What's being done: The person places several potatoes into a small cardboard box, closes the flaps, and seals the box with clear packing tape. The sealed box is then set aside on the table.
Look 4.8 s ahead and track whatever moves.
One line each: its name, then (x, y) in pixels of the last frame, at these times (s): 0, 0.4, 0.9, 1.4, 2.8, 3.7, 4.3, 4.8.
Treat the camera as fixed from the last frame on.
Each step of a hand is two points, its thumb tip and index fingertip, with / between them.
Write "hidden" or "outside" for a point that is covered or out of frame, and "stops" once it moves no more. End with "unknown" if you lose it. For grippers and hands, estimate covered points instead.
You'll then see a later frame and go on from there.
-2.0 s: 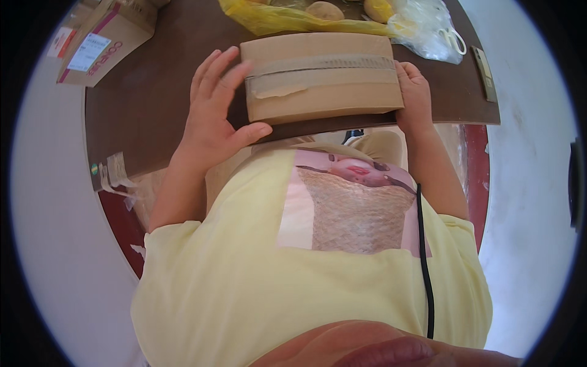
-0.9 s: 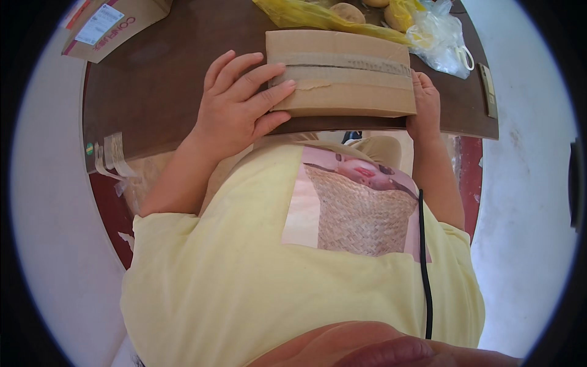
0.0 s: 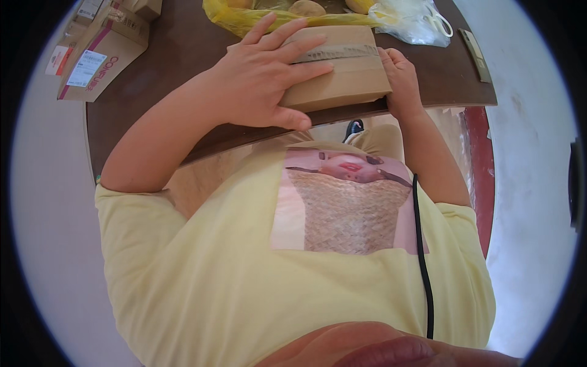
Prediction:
small taped brown cardboard box: (314, 70) (309, 75) (303, 71) (307, 73) (307, 73) (308, 71) (295, 66) (271, 66)
left hand: (306, 122)/(327, 64) (348, 104)/(378, 58) (267, 101)/(267, 33) (247, 121)/(241, 65) (359, 75)/(377, 38) unknown
right hand: (376, 47)/(372, 61) (372, 46)/(368, 62) (365, 46)/(360, 61) (375, 46)/(369, 63) (368, 46)/(366, 62) (370, 55)/(368, 64) (368, 64)/(362, 40) (334, 86)/(329, 56)

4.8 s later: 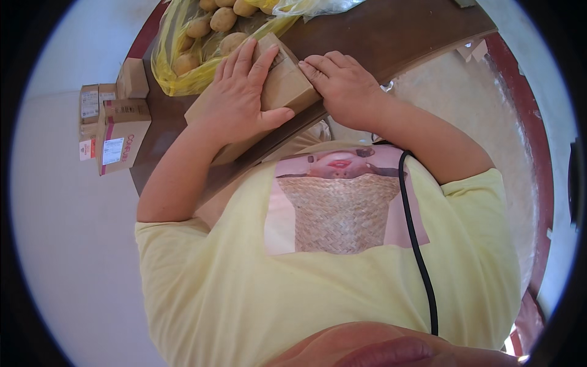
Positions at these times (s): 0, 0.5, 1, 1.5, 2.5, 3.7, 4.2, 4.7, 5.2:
right hand: (322, 89)/(302, 64) (324, 70)/(303, 42) (332, 84)/(305, 55) (337, 82)/(315, 52) (312, 63)/(306, 17) (270, 127)/(243, 102) (277, 125)/(241, 120) (280, 123)/(239, 123) (308, 105)/(271, 63)

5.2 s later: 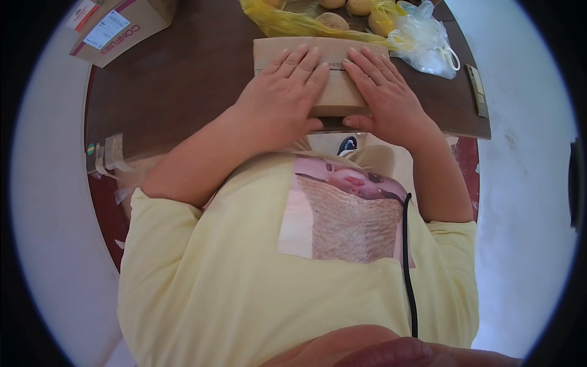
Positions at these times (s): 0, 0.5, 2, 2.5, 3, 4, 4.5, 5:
small taped brown cardboard box: (323, 78) (325, 77) (358, 63) (337, 51) (252, 61) (305, 90) (305, 89) (311, 92)
left hand: (315, 117)/(325, 62) (283, 115)/(279, 65) (330, 106)/(361, 23) (307, 91)/(338, 24) (193, 100)/(186, 33) (246, 111)/(245, 89) (246, 115)/(244, 92) (243, 111)/(244, 90)
right hand: (347, 114)/(348, 62) (360, 114)/(380, 59) (350, 109)/(400, 24) (306, 118)/outside (293, 137)/(287, 73) (329, 149)/(315, 83) (281, 144)/(251, 81) (355, 138)/(350, 78)

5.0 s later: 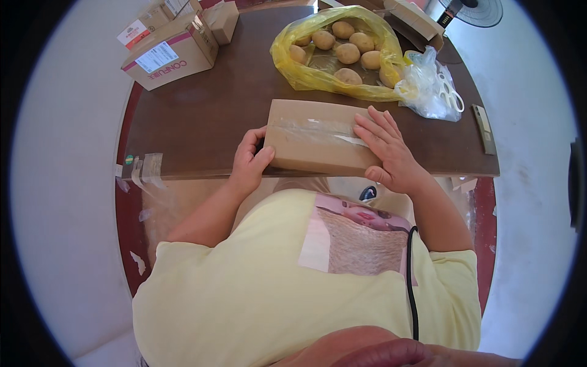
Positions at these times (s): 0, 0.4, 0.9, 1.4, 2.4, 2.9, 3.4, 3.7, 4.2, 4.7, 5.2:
small taped brown cardboard box: (326, 138) (329, 137) (338, 140) (339, 137) (350, 121) (344, 118) (324, 116) (298, 115) (354, 133) (355, 135) (363, 135)
left hand: (269, 149)/(271, 133) (278, 142)/(269, 101) (311, 165)/(322, 112) (295, 163)/(315, 102) (326, 175)/(334, 111) (329, 172)/(317, 117) (314, 167)/(295, 120) (279, 160)/(246, 121) (302, 158)/(295, 127) (307, 158)/(315, 134) (354, 167)/(384, 119)
right hand: (360, 176)/(358, 125) (426, 129)/(395, 94) (398, 125)/(383, 98) (362, 179)/(381, 111) (344, 164)/(347, 97) (352, 167)/(351, 96) (339, 188)/(347, 77) (330, 168)/(331, 78) (367, 159)/(350, 105) (374, 178)/(366, 133) (385, 172)/(398, 127)

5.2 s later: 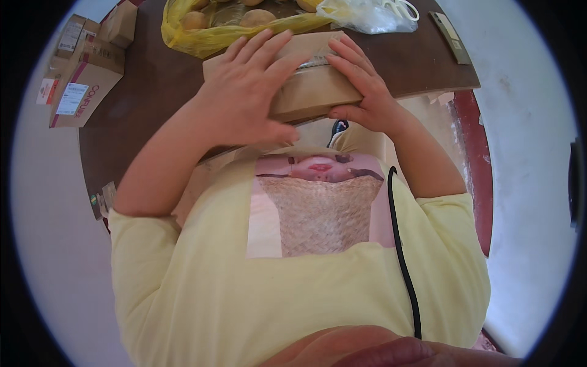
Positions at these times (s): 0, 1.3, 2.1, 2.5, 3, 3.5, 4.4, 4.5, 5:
small taped brown cardboard box: (284, 80) (266, 65) (184, 106) (203, 115) (240, 103) (253, 97) (259, 69) (258, 69) (197, 90)
left hand: (286, 121)/(303, 52) (265, 140)/(239, 36) (168, 161)/(123, 117) (170, 169)/(146, 139) (207, 145)/(172, 98) (230, 142)/(225, 72) (256, 153)/(190, 53) (245, 154)/(161, 56) (166, 147)/(135, 96)
right hand: (330, 113)/(328, 55) (283, 135)/(252, 57) (252, 144)/(215, 71) (277, 128)/(237, 80) (303, 121)/(283, 57) (299, 128)/(302, 66) (309, 110)/(288, 1) (308, 108)/outside (256, 144)/(229, 76)

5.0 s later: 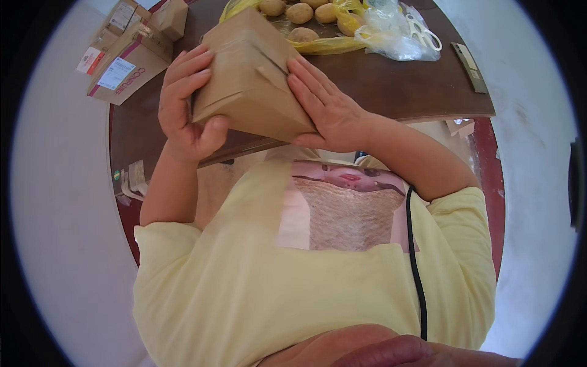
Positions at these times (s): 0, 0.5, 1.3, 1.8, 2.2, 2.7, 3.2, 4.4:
small taped brown cardboard box: (257, 81) (244, 103) (265, 85) (270, 82) (286, 91) (291, 109) (293, 113) (305, 96)
left hand: (226, 117)/(207, 69) (174, 135)/(172, 112) (235, 123)/(205, 89) (247, 116)/(221, 76) (236, 116)/(218, 77) (227, 96)/(223, 72) (245, 91)/(240, 77) (238, 102)/(253, 82)
right hand: (293, 141)/(282, 76) (312, 136)/(297, 90) (297, 99)/(285, 38) (270, 86)/(264, 2) (262, 79)/(253, 24) (323, 120)/(311, 86) (345, 125)/(338, 75) (344, 117)/(348, 43)

